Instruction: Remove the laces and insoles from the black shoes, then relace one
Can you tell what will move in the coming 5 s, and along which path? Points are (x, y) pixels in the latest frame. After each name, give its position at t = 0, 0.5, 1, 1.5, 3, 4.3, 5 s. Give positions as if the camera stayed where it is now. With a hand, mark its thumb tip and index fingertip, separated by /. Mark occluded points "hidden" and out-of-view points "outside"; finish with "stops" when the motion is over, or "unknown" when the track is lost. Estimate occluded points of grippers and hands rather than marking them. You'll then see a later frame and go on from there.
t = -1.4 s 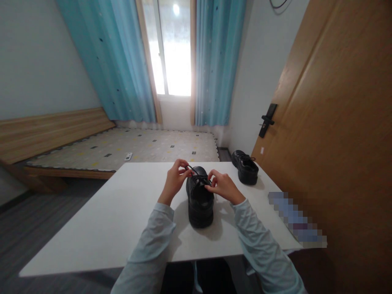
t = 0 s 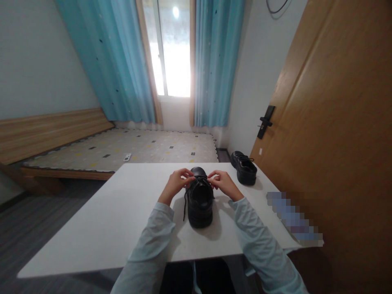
left hand: (196, 178)/(193, 177) (200, 186)/(198, 180) (197, 178)/(196, 173) (199, 182)/(198, 176) stops
right hand: (206, 179)/(208, 180) (205, 178)/(207, 180) (205, 176)/(207, 178) (204, 175)/(207, 176) (208, 178)/(206, 176) (217, 171)/(219, 172) (217, 170)/(216, 172)

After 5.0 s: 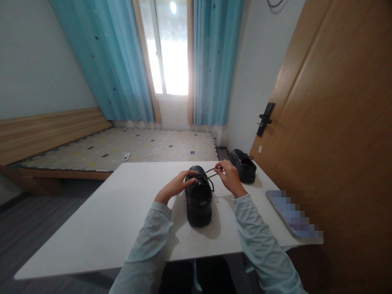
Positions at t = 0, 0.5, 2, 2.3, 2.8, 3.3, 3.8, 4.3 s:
black shoelace: (204, 176) (203, 175) (198, 177) stops
left hand: (195, 180)/(197, 175) (194, 179)/(197, 175) (194, 177)/(192, 179) (193, 174)/(192, 176) (194, 178)/(193, 175) (188, 176)/(188, 173) (187, 174)/(188, 172) (192, 182)/(190, 178)
right hand: (215, 168)/(215, 170) (216, 169)/(216, 168) (200, 194)/(199, 172) stops

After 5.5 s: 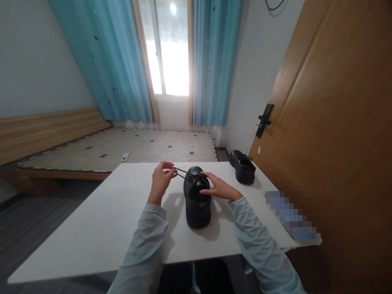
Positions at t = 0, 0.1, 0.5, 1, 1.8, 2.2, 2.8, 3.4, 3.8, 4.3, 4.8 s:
black shoelace: (192, 175) (192, 175) (192, 174) (193, 173) (196, 176) (196, 176) (198, 176) (199, 176) (200, 175) stops
left hand: (177, 168)/(173, 166) (177, 168)/(173, 165) (177, 166)/(174, 165) (176, 165)/(174, 163) (189, 174)/(189, 172) (191, 178)/(191, 175) (191, 180)/(193, 175) (191, 180)/(194, 176) (190, 180)/(193, 175) (186, 177)/(193, 174) (186, 177)/(193, 175)
right hand: (200, 193)/(200, 173) (200, 193)/(200, 173) (200, 193)/(200, 173) (201, 193)/(200, 172) (208, 176)/(204, 174) (206, 177)/(203, 176) (202, 176)/(205, 177) (204, 171)/(207, 174) (206, 175)/(208, 169) (207, 171)/(209, 170) (209, 177)/(210, 178)

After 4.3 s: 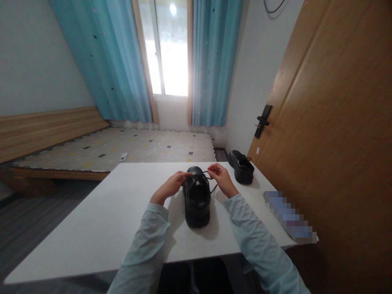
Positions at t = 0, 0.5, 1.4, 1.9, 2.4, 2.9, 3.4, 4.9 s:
right hand: (207, 172)/(209, 170) (208, 178)/(210, 179) (222, 167)/(226, 167) (225, 162)/(228, 161) (224, 162)/(226, 160) (218, 177)/(208, 171) (211, 173)/(205, 171) (199, 190)/(199, 173)

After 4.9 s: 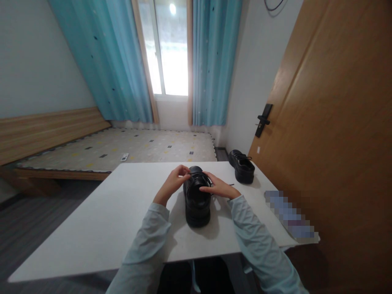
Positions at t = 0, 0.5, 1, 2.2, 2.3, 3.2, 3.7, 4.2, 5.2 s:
black shoelace: (196, 174) (195, 174) (194, 173) (187, 169) (187, 169) (194, 174) (195, 174) (197, 174) (205, 169)
left hand: (191, 176)/(189, 173) (189, 172)/(186, 171) (188, 178)/(188, 176) (164, 162)/(162, 160) (162, 162)/(160, 160) (184, 167)/(186, 168) (188, 177)/(190, 176) (188, 177)/(189, 176) (186, 175)/(186, 175)
right hand: (200, 190)/(200, 172) (200, 190)/(200, 173) (199, 190)/(200, 172) (201, 190)/(202, 173) (201, 190)/(203, 173) (200, 189)/(200, 173) (206, 171)/(201, 174) (206, 175)/(204, 175) (220, 165)/(222, 163)

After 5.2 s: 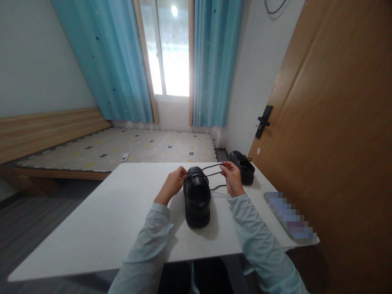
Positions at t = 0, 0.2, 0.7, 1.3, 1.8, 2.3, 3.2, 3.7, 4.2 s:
black shoelace: (205, 170) (207, 170) (210, 176) (208, 175) (208, 176) (196, 169) (196, 175) (193, 170) (185, 166)
left hand: (187, 176)/(187, 176) (186, 174)/(186, 174) (184, 172)/(184, 172) (184, 171)/(183, 171) (184, 169)/(182, 169) (182, 167)/(180, 166) (185, 183)/(186, 183) (184, 172)/(183, 174) (168, 160)/(170, 163)
right hand: (220, 166)/(223, 164) (228, 163)/(231, 162) (231, 162)/(233, 161) (218, 169)/(215, 167) (219, 173)/(214, 171) (206, 175)/(206, 171) (201, 184)/(201, 172) stops

